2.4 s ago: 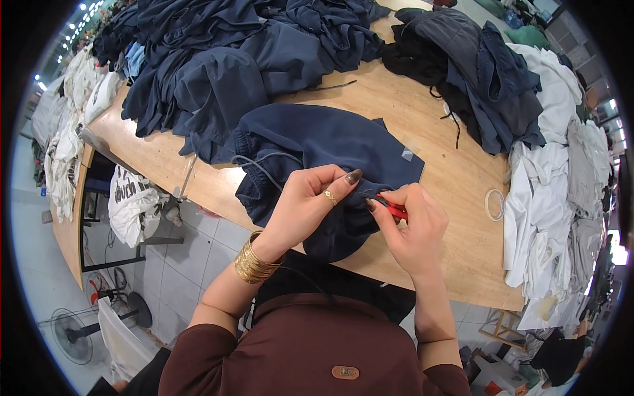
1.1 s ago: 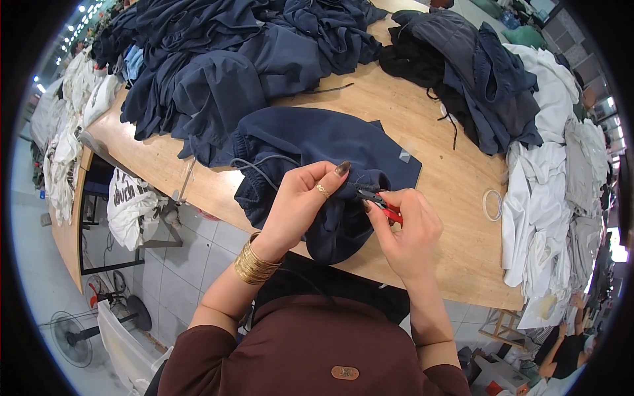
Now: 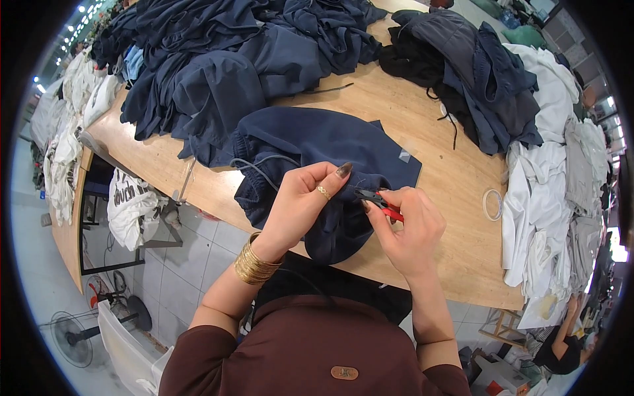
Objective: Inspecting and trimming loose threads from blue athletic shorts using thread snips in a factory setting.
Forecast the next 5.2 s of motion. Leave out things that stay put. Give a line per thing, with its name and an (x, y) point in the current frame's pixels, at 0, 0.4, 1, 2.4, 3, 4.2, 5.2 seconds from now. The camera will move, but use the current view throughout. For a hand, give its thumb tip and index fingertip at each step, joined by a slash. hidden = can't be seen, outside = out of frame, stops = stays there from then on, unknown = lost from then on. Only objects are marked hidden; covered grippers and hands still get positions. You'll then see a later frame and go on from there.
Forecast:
navy blue drawstring shorts: (325, 176) (324, 176) (324, 176) (324, 177) (325, 179) (322, 174) (351, 168)
red thread snips: (383, 206) (383, 207) (377, 215) (402, 206) (448, 174) (426, 216) (319, 206)
right hand: (370, 202)/(386, 200) (371, 204)/(386, 199) (367, 213)/(381, 208) (379, 189)/(387, 182) (410, 168)/(415, 150) (400, 211)/(399, 204) (316, 202)/(326, 190)

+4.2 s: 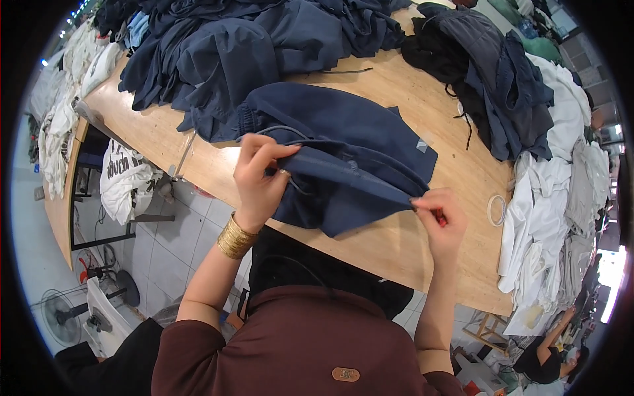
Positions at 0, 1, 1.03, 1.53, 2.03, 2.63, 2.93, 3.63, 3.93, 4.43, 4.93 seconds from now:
navy blue drawstring shorts: (337, 160) (366, 156) (367, 155) (385, 154) (441, 171) (405, 214) (411, 191) (419, 166) (417, 174) (376, 127) (375, 134)
red thread snips: (440, 217) (327, 192) (327, 186) (497, 143) (572, 174) (472, 174) (531, 160) (579, 172) (579, 166) (474, 214) (413, 224)
left hand: (295, 166)/(299, 155) (270, 166)/(281, 133) (277, 165)/(293, 130) (334, 90)/(350, 86) (329, 96)/(365, 77) (416, 163)/(438, 148) (338, 119)/(360, 106) (203, 85)/(216, 72) (204, 82)/(212, 70) (247, 121)/(280, 92) (293, 183)/(304, 165)
right hand: (414, 208)/(415, 201) (325, 188)/(336, 177) (317, 182)/(329, 173) (489, 160)/(494, 154) (557, 186)/(557, 190) (441, 202)/(440, 134) (508, 152)/(518, 142) (565, 183)/(567, 188) (564, 179)/(569, 185) (468, 209)/(474, 181) (408, 225)/(415, 214)

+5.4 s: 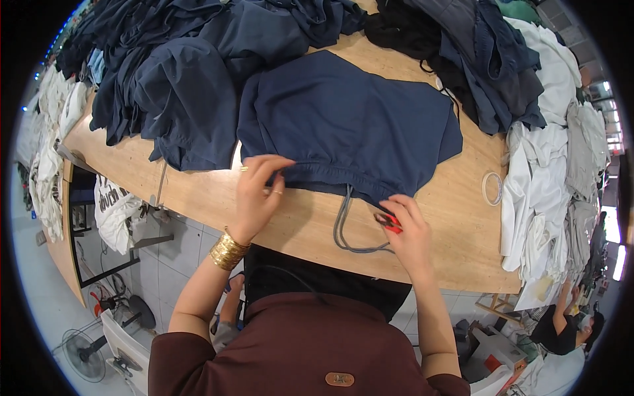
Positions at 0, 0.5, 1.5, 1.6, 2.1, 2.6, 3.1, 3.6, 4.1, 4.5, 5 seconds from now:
navy blue drawstring shorts: (345, 127) (348, 131) (353, 143) (354, 142) (355, 143) (352, 140) (355, 150) (356, 170) (347, 154) (344, 154) (340, 153)
red thread snips: (389, 223) (373, 229) (394, 197) (394, 197) (391, 197) (380, 221) (449, 163) (467, 155) (396, 190) (328, 186) (374, 188)
left hand: (279, 177)/(288, 163) (347, 169)/(358, 166) (352, 179)/(364, 176) (354, 181)/(366, 176) (351, 183)/(366, 176) (348, 177)/(367, 176) (327, 157)/(332, 154) (316, 141)/(331, 135) (277, 162)/(271, 176) (294, 177)/(299, 191) (286, 170)/(309, 172)
right hand: (383, 222)/(385, 203) (373, 212)/(375, 204) (382, 196)/(395, 193) (381, 195)/(395, 191) (377, 193)/(391, 192) (372, 209)/(386, 183) (416, 173)/(418, 169) (438, 157)/(431, 151) (385, 194)/(377, 178) (310, 195)/(300, 171) (359, 191)/(360, 177)

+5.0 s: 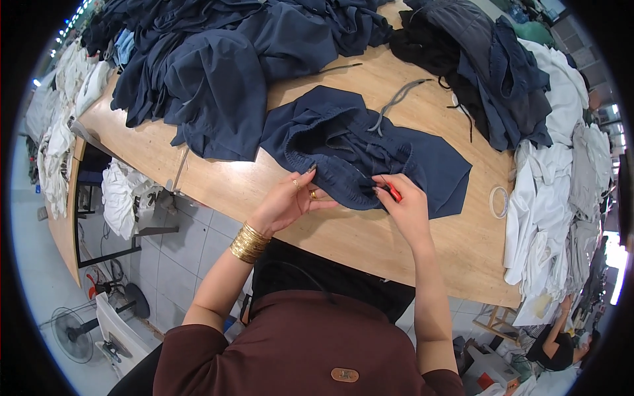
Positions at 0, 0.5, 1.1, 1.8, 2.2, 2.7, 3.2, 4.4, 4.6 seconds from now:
navy blue drawstring shorts: (362, 155) (363, 167) (363, 169) (366, 168) (369, 168) stops
red thread snips: (391, 191) (392, 196) (390, 196) (410, 213) (386, 211) (403, 201) (397, 199) (404, 198) (455, 184)
left hand: (310, 166)/(332, 171) (322, 169)/(338, 181) (332, 183)/(340, 190) (344, 181)/(353, 180) (350, 182)/(357, 181) (349, 181)/(355, 174) (349, 181)/(354, 178) (337, 180)/(354, 181) (322, 162)/(346, 153)
right hand: (377, 192)/(379, 179) (379, 198)/(391, 173) (386, 199)/(394, 190) (379, 204)/(390, 182) (382, 197)/(383, 185) (384, 198)/(402, 192) (380, 196)/(397, 193) (392, 189)/(391, 177) (437, 169)/(443, 153)

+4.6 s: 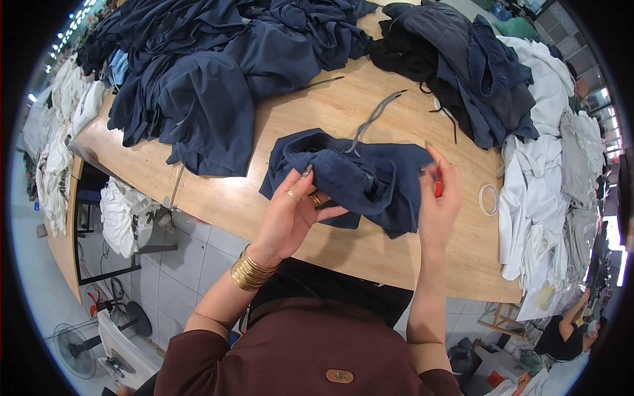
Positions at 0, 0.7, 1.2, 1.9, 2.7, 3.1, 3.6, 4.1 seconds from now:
red thread snips: (438, 185) (400, 205) (377, 210) (374, 211) (381, 188) (369, 189) (397, 209) (397, 202)
left hand: (307, 172)/(329, 164) (323, 181)/(324, 158) (326, 189)/(323, 161) (323, 191)/(326, 172) (322, 192)/(330, 174) (316, 177)/(333, 180) (316, 178)/(336, 165) (336, 198)/(346, 182)
right hand: (420, 172)/(424, 156) (371, 202)/(379, 186) (359, 209)/(376, 196) (355, 208)/(370, 195) (358, 196)/(357, 177) (363, 190)/(365, 181) (377, 202)/(386, 183) (369, 205)/(373, 195)

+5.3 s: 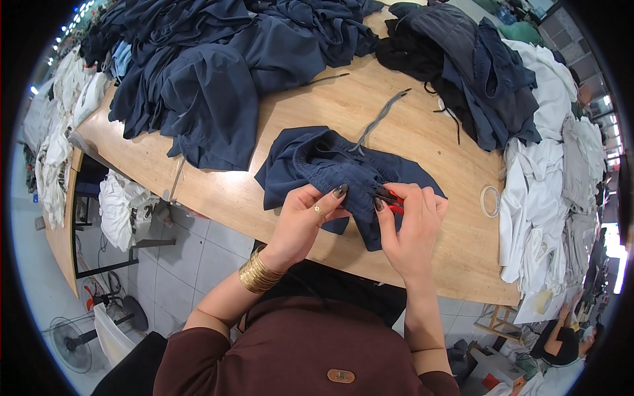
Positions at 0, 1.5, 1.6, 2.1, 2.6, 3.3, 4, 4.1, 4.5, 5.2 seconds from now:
red thread snips: (390, 202) (397, 204) (412, 206) (394, 208) (391, 204) (445, 191) (422, 199) (439, 197) (383, 251) (409, 227)
left hand: (336, 190)/(348, 188) (343, 187)/(355, 188) (343, 189)/(354, 190) (340, 190)/(351, 186) (342, 190)/(349, 190) (353, 206)/(358, 191) (350, 197)/(356, 187) (335, 176)/(349, 173) (324, 179)/(340, 180) (333, 184)/(351, 185)
right hand: (380, 203)/(390, 189) (365, 198)/(368, 186) (387, 186)/(390, 185) (379, 204)/(395, 201) (375, 199)/(391, 199) (425, 175)/(428, 175) (404, 181)/(403, 167) (418, 179)/(418, 168) (359, 237)/(351, 217) (377, 213)/(388, 194)

